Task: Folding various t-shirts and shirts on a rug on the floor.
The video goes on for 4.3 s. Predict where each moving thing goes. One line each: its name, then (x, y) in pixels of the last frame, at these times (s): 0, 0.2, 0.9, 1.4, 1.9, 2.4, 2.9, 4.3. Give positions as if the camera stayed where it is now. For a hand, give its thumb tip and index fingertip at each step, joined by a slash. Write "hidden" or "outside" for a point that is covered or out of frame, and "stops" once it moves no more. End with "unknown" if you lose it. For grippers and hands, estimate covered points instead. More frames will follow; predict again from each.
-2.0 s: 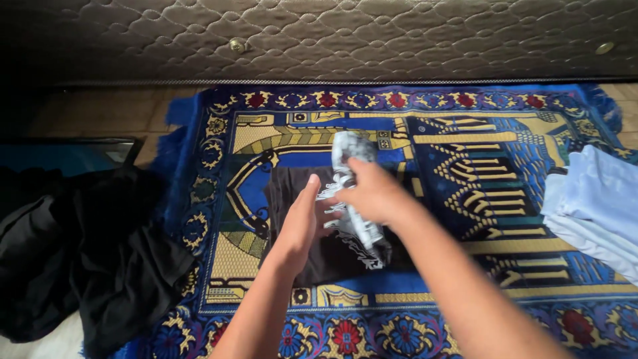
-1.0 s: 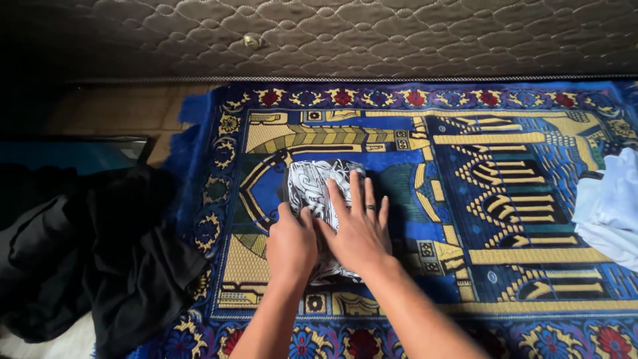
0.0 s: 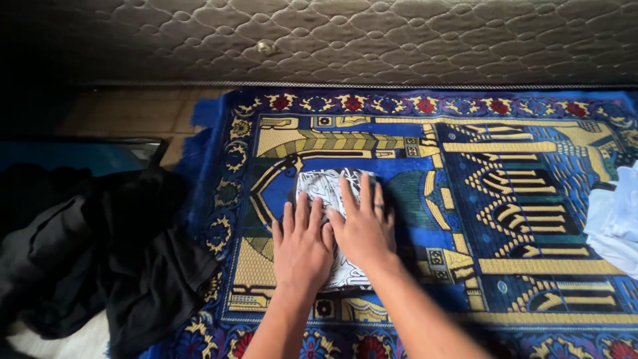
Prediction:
black t-shirt with white graphic lettering: (336, 229) (338, 229) (345, 230) (368, 241) (483, 173) outside outside outside
left hand: (329, 227)/(316, 199) (328, 227)/(315, 199) (334, 251)/(312, 222) (333, 268)/(318, 235) (447, 220)/(426, 208) (559, 188)/(541, 147) outside/(585, 165) outside
right hand: (329, 215)/(343, 182) (335, 228)/(348, 196) (349, 238)/(372, 204) (380, 217)/(377, 215) (507, 178)/(477, 165) outside outside outside

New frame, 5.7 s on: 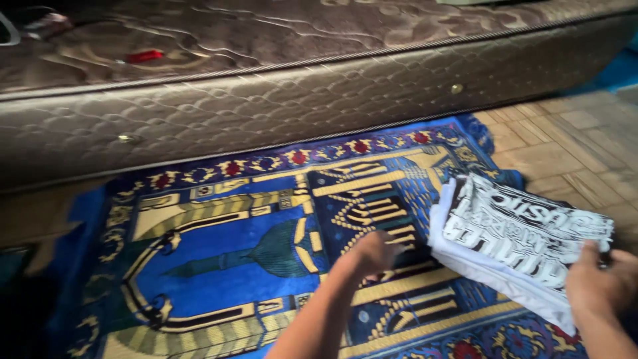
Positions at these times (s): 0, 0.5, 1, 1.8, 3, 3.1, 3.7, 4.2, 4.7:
black t-shirt with white graphic lettering: (526, 231) (447, 309) stops
left hand: (401, 248)/(396, 252) (132, 276)/(124, 268) outside outside unknown
right hand: (582, 244)/(602, 259) (403, 221)/(421, 202) (264, 293)/(278, 256) (260, 298)/(272, 263) (265, 294)/(273, 262) (264, 292)/(274, 259) (65, 160)/(57, 111) outside outside

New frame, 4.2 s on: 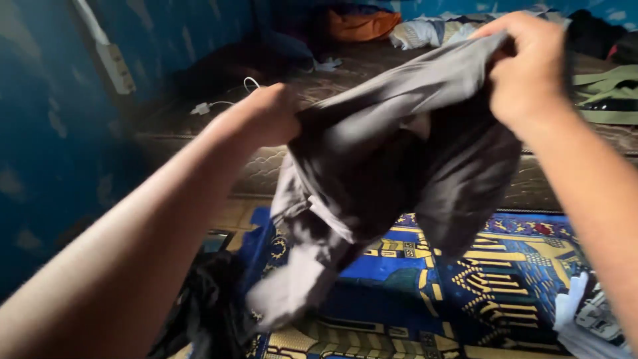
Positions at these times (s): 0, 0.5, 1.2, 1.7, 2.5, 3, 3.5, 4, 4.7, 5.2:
gray t-shirt: (384, 160) (377, 188) (387, 166) (399, 191) (381, 182) (401, 197) (378, 213) (368, 218) (371, 205) (360, 200)
left hand: (287, 124)/(290, 120) (321, 103)/(306, 82) (281, 67)/(275, 53) (281, 129)/(299, 89) (208, 39)/(207, 56) (267, 70)/(268, 57) (366, 61)/(357, 45) (334, 61)/(327, 66) (413, 77)/(396, 78) (361, 9)/(349, 38)
right hand: (488, 63)/(473, 46) (482, 100)/(502, 55) (567, 55)/(558, 49) (579, 54)/(578, 61) (593, 42)/(576, 26) (583, 16)/(562, 11) (373, 110)/(367, 75) (387, 161)/(389, 154) (466, 30)/(472, 12) (400, 172)/(402, 166)

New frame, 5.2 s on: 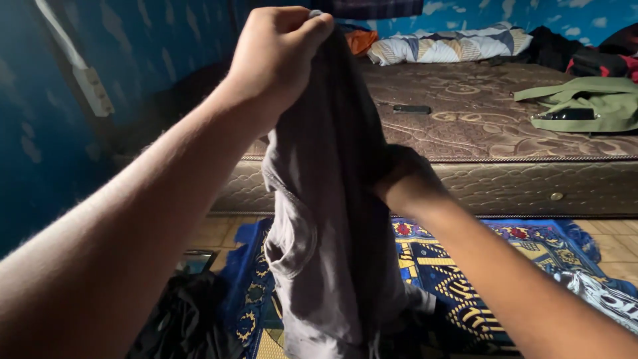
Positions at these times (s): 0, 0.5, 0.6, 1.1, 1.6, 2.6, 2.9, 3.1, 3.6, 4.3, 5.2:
gray t-shirt: (334, 204) (327, 197) (316, 193) (338, 190) (376, 205) (383, 125) (389, 126) (386, 178) (371, 272) (365, 287) (364, 328)
left hand: (329, 19)/(319, 47) outside/(235, 17) outside/(219, 7) (187, 22)/(182, 28) (190, 89)/(189, 83) (209, 36)/(209, 24) (203, 63)/(203, 59) (206, 144)/(210, 136) (209, 323)/(216, 309) (194, 350)/(198, 339) outside
right hand: (375, 176)/(377, 171) (451, 190)/(447, 188) (460, 190)/(454, 184) (566, 133)/(562, 125) (605, 111)/(603, 115) (557, 103)/(565, 104) (572, 130)/(579, 126) (558, 185)/(555, 179) (555, 328)/(550, 322) (564, 353)/(555, 345) outside

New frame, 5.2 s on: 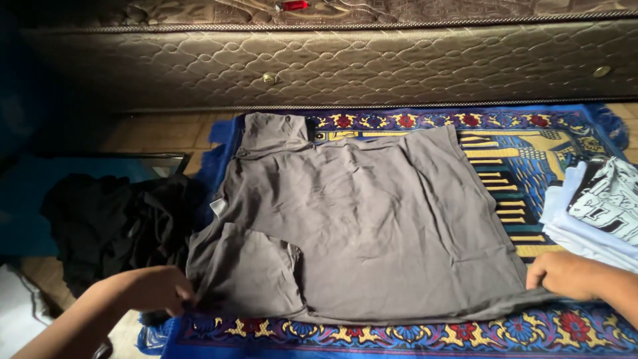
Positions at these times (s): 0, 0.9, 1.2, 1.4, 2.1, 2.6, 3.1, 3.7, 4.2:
gray t-shirt: (354, 229) (353, 217) (353, 211) (347, 210) (349, 216) (349, 216) (349, 216) (348, 208) (352, 206)
left hand: (175, 315)/(192, 302) (241, 188)/(214, 183) (235, 171)/(216, 170) (219, 155)/(210, 159) (326, 206)/(312, 183) (326, 207)/(311, 182) (325, 206)/(312, 181) (277, 129)/(269, 104) (271, 118)/(272, 104)
right hand: (546, 284)/(531, 287) (458, 163)/(470, 168) (467, 158)/(475, 159) (480, 154)/(491, 155) (381, 199)/(390, 174) (380, 201)/(392, 174) (380, 201)/(393, 175) (378, 200)/(392, 171) (378, 206)/(390, 173)

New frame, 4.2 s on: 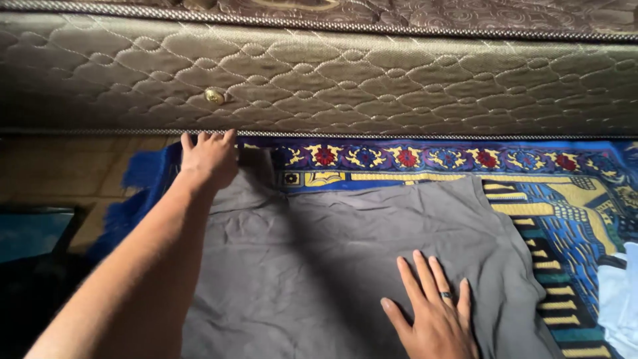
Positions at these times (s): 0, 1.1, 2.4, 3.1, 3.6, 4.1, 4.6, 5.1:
gray t-shirt: (344, 289) (345, 301) (341, 302) (342, 305) stops
left hand: (230, 158)/(231, 137) (218, 163)/(201, 141) (246, 177)/(224, 173) (259, 215)/(266, 201) (250, 277)/(237, 257) (217, 261)/(207, 221) (312, 300)/(313, 253) (371, 311)/(353, 261)

